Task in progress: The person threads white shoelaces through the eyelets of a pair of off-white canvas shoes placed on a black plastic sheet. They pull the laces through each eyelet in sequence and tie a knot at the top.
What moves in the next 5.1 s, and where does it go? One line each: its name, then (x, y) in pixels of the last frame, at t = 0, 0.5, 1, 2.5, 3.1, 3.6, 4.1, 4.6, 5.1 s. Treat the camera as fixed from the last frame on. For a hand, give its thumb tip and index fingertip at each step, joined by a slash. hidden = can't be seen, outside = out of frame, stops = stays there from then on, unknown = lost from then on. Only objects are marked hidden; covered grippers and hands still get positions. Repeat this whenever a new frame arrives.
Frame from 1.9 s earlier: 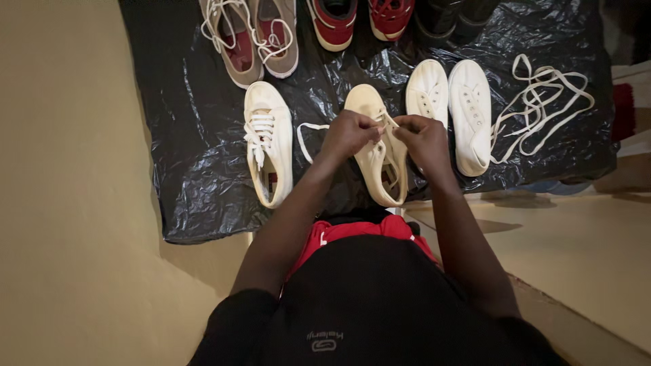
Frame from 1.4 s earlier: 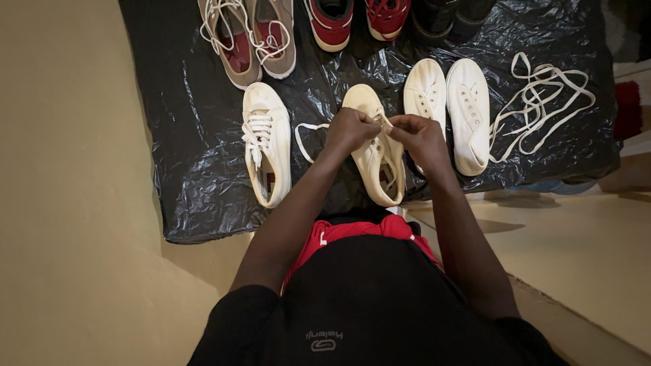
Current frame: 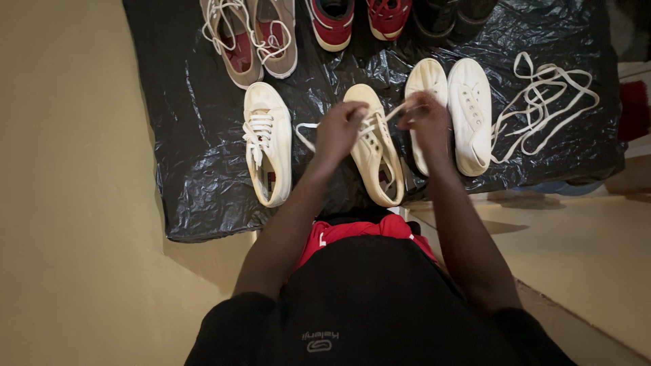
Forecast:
white shoelace: (381, 119) (396, 110) (386, 122) (386, 120) (384, 116) (387, 118) (373, 122) stops
left hand: (363, 111)/(365, 110) (356, 112)/(382, 138) (408, 148)/(416, 162) (361, 140)/(366, 144) (381, 148)/(368, 120) (381, 154)/(357, 124) (373, 130)/(362, 125) (362, 123)/(358, 121) (363, 120)/(360, 120)
right hand: (408, 107)/(406, 102) (532, 75)/(509, 70) (416, 125)/(383, 142) (433, 107)/(419, 123) (430, 102)/(413, 119) (411, 120)/(438, 95) (383, 140)/(381, 124) (388, 136)/(380, 128) (376, 130)/(373, 121)

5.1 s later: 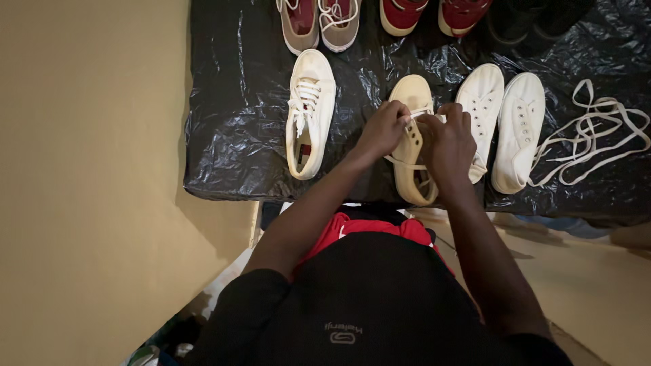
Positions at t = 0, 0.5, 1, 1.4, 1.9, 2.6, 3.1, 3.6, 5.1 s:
white shoelace: (418, 115) (419, 115) (417, 120) (420, 121) (438, 101) (446, 102) (384, 79) (446, 82) (412, 115)
left hand: (407, 116)/(404, 115) (409, 116)/(406, 114) (416, 117)/(408, 110) (424, 108)/(431, 100) (419, 113)/(421, 119) (423, 118)/(429, 122) (347, 49)/(366, 53) (392, 69)/(401, 81) (416, 112)/(402, 125)
right hand: (423, 128)/(422, 118) (424, 130)/(425, 125) (426, 140)/(429, 123) (405, 142)/(416, 134) (482, 78)/(467, 83) (522, 91)/(509, 91) (563, 93)/(541, 109) (491, 104)/(488, 92) (415, 119)/(415, 117)

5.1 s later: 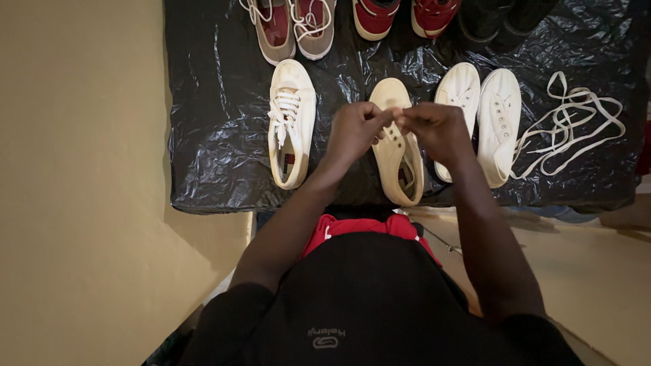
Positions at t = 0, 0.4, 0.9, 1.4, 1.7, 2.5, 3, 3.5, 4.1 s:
white shoelace: (395, 116) (396, 119) (392, 117) (389, 119) (387, 120) (364, 129) (342, 166) (362, 132) (383, 119)
left hand: (397, 113)/(386, 126) (414, 151)/(385, 120) (387, 146)/(381, 137) (377, 144)/(383, 128) (380, 132)/(383, 126) (325, 68)/(335, 68) (378, 127)/(384, 131) (333, 92)/(337, 105) (383, 131)/(376, 113)
right hand: (398, 120)/(397, 117) (402, 123)/(404, 113) (401, 125)/(402, 117) (394, 129)/(397, 120) (390, 127)/(394, 118) (359, 153)/(372, 147) (329, 209)/(327, 209) (442, 135)/(448, 123) (401, 123)/(397, 120)

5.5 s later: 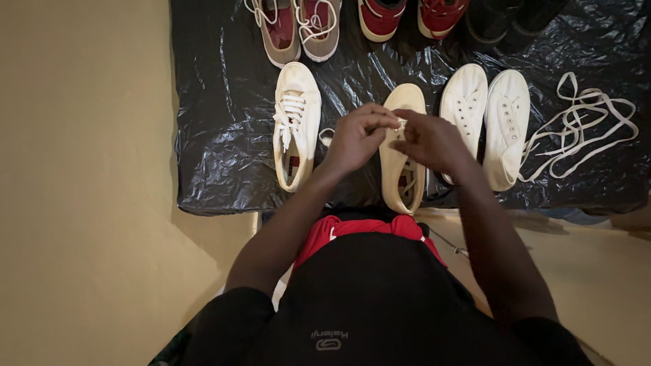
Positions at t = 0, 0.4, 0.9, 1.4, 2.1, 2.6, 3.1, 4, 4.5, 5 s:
off-white canvas shoe: (403, 148) (397, 147) (400, 146) (394, 146) (382, 140) stops
white shoelace: (400, 125) (413, 105) (444, 131) (406, 130) (417, 137) (429, 138) (426, 108) (392, 90) (394, 112) (395, 121)
left hand: (385, 130)/(396, 125) (393, 117)/(370, 72) (400, 158)/(379, 116) (388, 148)/(378, 113) (372, 143)/(369, 113) (415, 157)/(410, 151) (386, 62)/(398, 67) (323, 46)/(330, 41) (367, 104)/(352, 83) (378, 137)/(386, 128)
right hand: (399, 143)/(400, 123) (479, 66)/(466, 78) (529, 125)/(531, 133) (405, 136)/(413, 128) (446, 159)/(450, 155) (470, 149)/(475, 141) (475, 161)/(472, 154) (493, 172)/(504, 171) (424, 139)/(425, 137) (406, 128)/(417, 124)

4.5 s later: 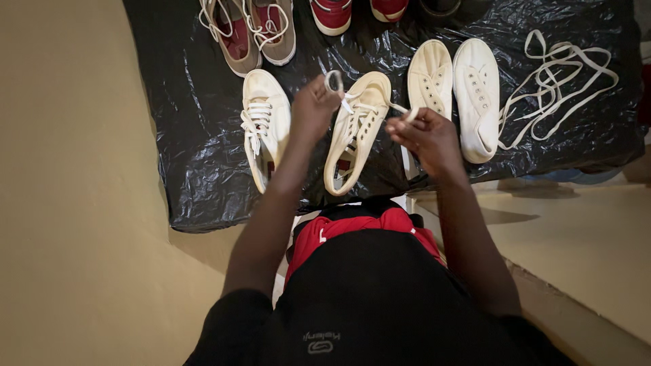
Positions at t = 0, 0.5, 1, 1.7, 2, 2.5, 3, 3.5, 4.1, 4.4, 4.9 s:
white shoelace: (368, 100) (373, 108) (376, 110) (369, 113) (362, 115) (376, 111) (340, 105) (371, 111) (327, 101) (315, 99) (376, 93)
left hand: (340, 95)/(323, 76) (356, 127)/(363, 116) (366, 129)/(373, 118) (308, 102)/(313, 111) (266, 86)/(267, 90) (318, 93)/(319, 101) (240, 88)/(252, 90) (344, 144)/(334, 141) (254, 78)/(258, 92) (232, 76)/(242, 84) (339, 102)/(335, 111)
right hand: (402, 122)/(403, 120) (384, 113)/(395, 107) (377, 116)/(390, 112) (438, 103)/(438, 105) (447, 114)/(449, 110) (446, 112)/(450, 100) (408, 122)/(407, 114) (417, 96)/(429, 107) (386, 125)/(388, 118) (386, 110)/(389, 95) (423, 66)/(420, 73)

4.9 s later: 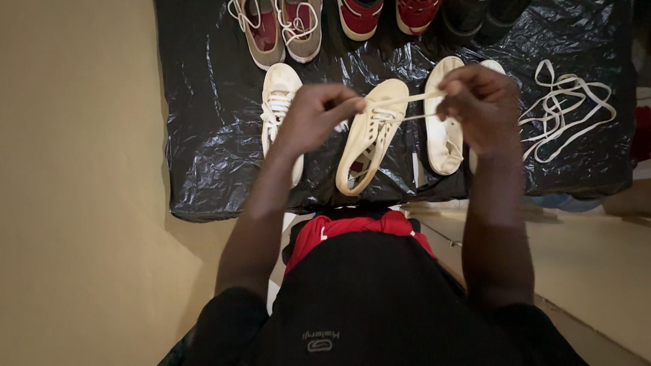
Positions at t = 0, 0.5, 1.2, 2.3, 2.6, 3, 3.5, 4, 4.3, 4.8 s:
white shoelace: (399, 102) (382, 127) (340, 153) (341, 90) (361, 92) (383, 112) (383, 116) (385, 116) (372, 122) (367, 123)
left hand: (362, 106)/(354, 115) (372, 111)/(384, 150) (354, 127)/(346, 122) (316, 89)/(323, 109) (319, 100)/(326, 114) (325, 103)/(330, 111) (372, 112)/(371, 123) (365, 119)/(366, 127) (374, 119)/(374, 123) (367, 121)/(366, 124)
right hand: (448, 81)/(443, 88) (405, 143)/(402, 135) (397, 123)/(395, 104) (369, 95)/(360, 106) (418, 79)/(412, 96) (449, 110)/(442, 109) (400, 120)/(403, 129) (409, 130)/(408, 114) (368, 123)/(365, 117) (366, 129)/(362, 118)

